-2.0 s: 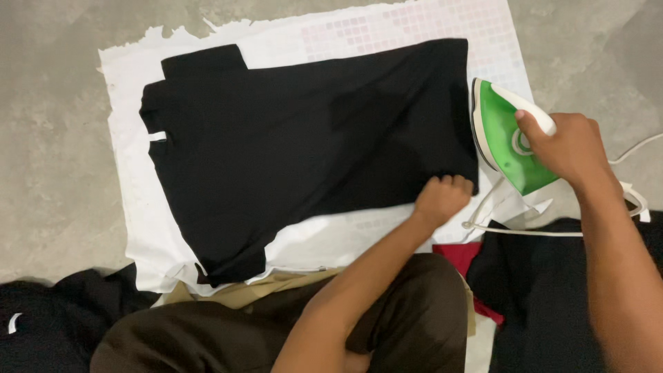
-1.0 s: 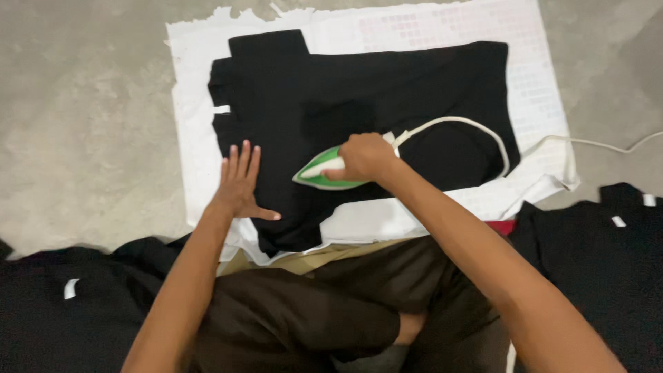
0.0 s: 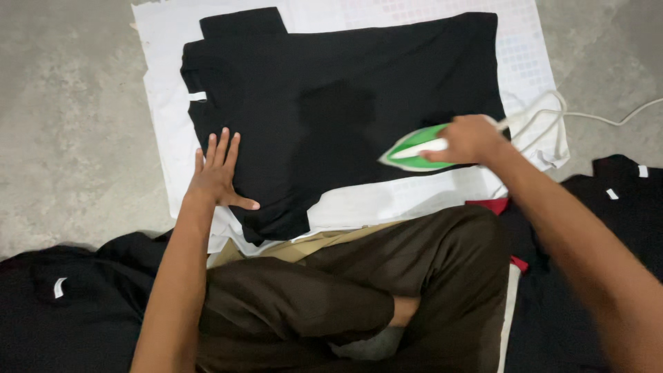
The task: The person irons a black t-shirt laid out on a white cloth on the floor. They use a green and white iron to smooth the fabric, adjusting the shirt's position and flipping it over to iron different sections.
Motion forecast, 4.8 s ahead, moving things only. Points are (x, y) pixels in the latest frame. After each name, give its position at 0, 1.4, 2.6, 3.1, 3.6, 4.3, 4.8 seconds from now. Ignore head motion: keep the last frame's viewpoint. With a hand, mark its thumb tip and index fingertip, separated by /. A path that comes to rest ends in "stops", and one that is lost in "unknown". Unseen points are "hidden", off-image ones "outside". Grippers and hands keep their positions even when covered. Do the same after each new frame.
green and white iron: (429, 148) (474, 110) (380, 154) (434, 141) (412, 146) (355, 140) (428, 141)
left hand: (259, 211)/(237, 136) (426, 174)/(433, 176) (314, 169)/(302, 141) (326, 182)/(295, 140) (325, 187)/(272, 137) (281, 188)/(232, 129) (284, 190)/(233, 130)
right hand: (417, 157)/(439, 143) (472, 105)/(501, 108) (376, 166)/(395, 149) (428, 155)/(447, 142) (406, 163)/(427, 144) (342, 144)/(371, 136) (422, 151)/(446, 143)

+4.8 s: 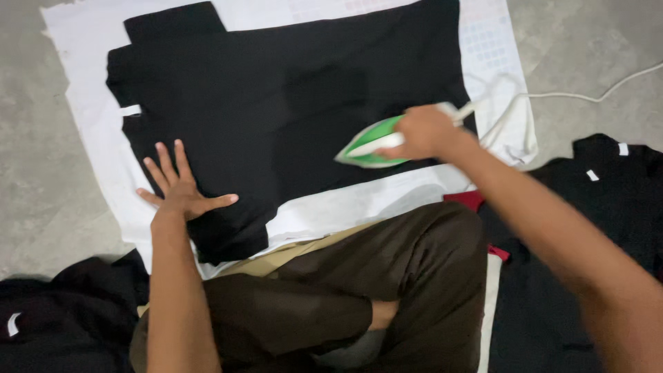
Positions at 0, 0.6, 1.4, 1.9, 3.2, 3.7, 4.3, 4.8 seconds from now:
green and white iron: (385, 142) (407, 144) (208, 156) (268, 141) (410, 136) (420, 149) (276, 141) (347, 112)
left hand: (237, 202)/(177, 143) (237, 203)/(177, 143) (180, 205)/(142, 129) (180, 210)/(140, 132) (239, 199)/(187, 125) (239, 200)/(189, 127) (240, 199)/(184, 126) (238, 201)/(182, 130)
right hand: (379, 154)/(405, 143) (397, 161)/(423, 145) (182, 163)/(216, 147) (251, 147)/(277, 131) (403, 150)/(425, 140) (419, 166)/(439, 151) (252, 151)/(287, 138) (329, 103)/(363, 98)

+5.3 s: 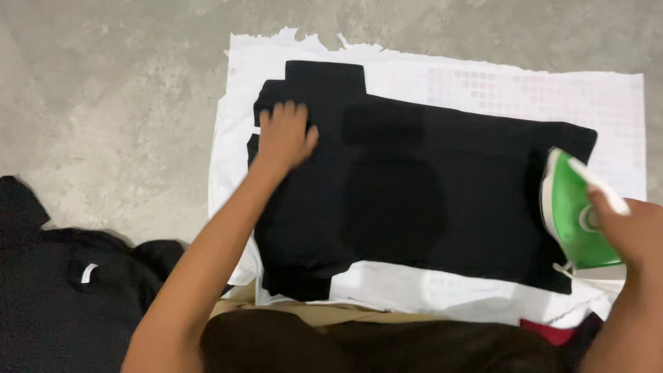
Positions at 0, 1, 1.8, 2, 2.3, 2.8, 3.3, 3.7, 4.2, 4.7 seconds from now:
green and white iron: (580, 212) (593, 194) (638, 199) (640, 197) (645, 198) (648, 199) (631, 212) (543, 205) (358, 216) (495, 183)
black t-shirt: (406, 184) (380, 179) (396, 175) (396, 175) (397, 176) (381, 168) (402, 170) stops
left hand: (315, 134)/(302, 119) (392, 16)/outside (529, 164)/(549, 138) (521, 177)/(532, 153) (538, 177)/(537, 166) (550, 98)/(563, 93) (497, 255)/(524, 238) (427, 249)/(435, 253) (310, 195)/(303, 114) (311, 195)/(304, 112)
right hand: (591, 190)/(601, 229) (628, 183)/(616, 224) outside/(653, 230) outside/(660, 231) outside outside outside/(647, 237) (555, 187)/(563, 220) (345, 212)/(371, 208) (482, 157)/(507, 172)

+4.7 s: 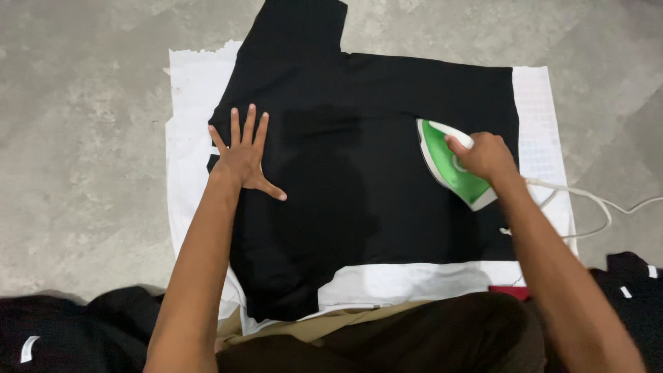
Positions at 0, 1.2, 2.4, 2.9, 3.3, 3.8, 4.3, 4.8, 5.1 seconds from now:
green and white iron: (456, 164) (381, 150) (482, 142) (480, 141) (321, 144) (320, 127) (473, 125) (426, 124) (498, 139)
left hand: (288, 200)/(266, 116) (277, 146)/(269, 115) (279, 145)/(269, 115) (277, 146)/(262, 113) (270, 145)/(246, 115) (272, 146)/(254, 115) stops
right hand: (443, 142)/(463, 152) (371, 149)/(390, 143) (472, 122)/(495, 135) (467, 124)/(493, 133) (299, 134)/(330, 133) (300, 102)/(331, 106) (461, 98)/(486, 114) (416, 108)/(435, 112) (486, 122)/(505, 130)

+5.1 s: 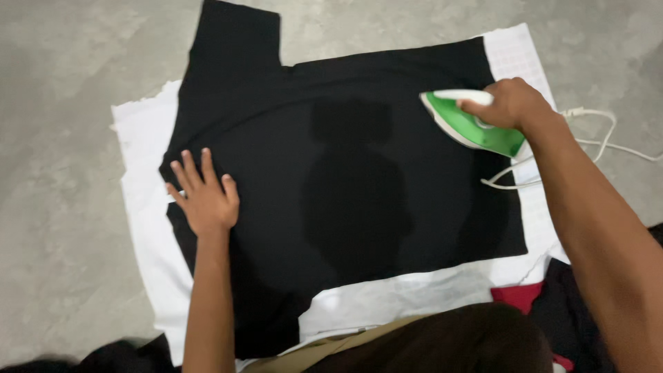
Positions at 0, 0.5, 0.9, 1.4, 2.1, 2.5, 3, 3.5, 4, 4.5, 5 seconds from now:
green and white iron: (472, 122) (308, 178) (234, 169) (212, 163) (213, 165) (270, 144) (232, 167) (244, 164) (281, 208) (240, 226) (273, 214)
left hand: (227, 178)/(205, 153) (228, 180)/(205, 154) (214, 215)/(194, 187) (207, 217)/(193, 190) (384, 220)/(380, 216) (475, 196)/(501, 191) (303, 228)/(304, 233) (213, 237)/(205, 214) (213, 242)/(183, 206) (217, 258)/(196, 185) (220, 258)/(193, 184)
right hand: (452, 108)/(481, 110) (287, 183)/(317, 168) (204, 163)/(241, 147) (180, 159)/(210, 140) (188, 169)/(212, 151) (243, 149)/(270, 128) (202, 163)/(228, 142) (215, 159)/(247, 144) (254, 200)/(288, 191) (217, 225)/(249, 206) (251, 214)/(281, 196)

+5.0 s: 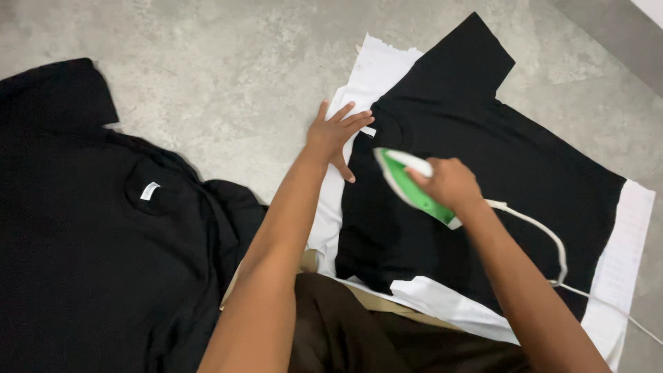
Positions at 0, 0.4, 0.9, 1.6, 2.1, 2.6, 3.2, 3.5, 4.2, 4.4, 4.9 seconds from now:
green and white iron: (416, 184) (443, 175) (432, 161) (408, 149) (399, 152) (395, 152) (400, 145) (399, 151) (411, 157) (444, 184) (497, 238)
left hand: (352, 186)/(372, 119) (360, 185)/(365, 128) (381, 167)/(380, 135) (374, 168)/(374, 145) (359, 164)/(353, 153) (359, 162)/(351, 160) (358, 163)/(354, 158) (358, 163)/(354, 159) (356, 169)/(366, 150) (352, 167)/(363, 153) (376, 205)/(384, 146)
right hand: (407, 173)/(426, 176) (435, 153)/(455, 163) (432, 140)/(449, 155) (401, 129)/(424, 135) (388, 143)/(407, 141) (387, 133)/(408, 135) (390, 125)/(413, 136) (388, 132)/(409, 138) (397, 147)/(411, 145) (435, 178)/(446, 176) (485, 233)/(500, 236)

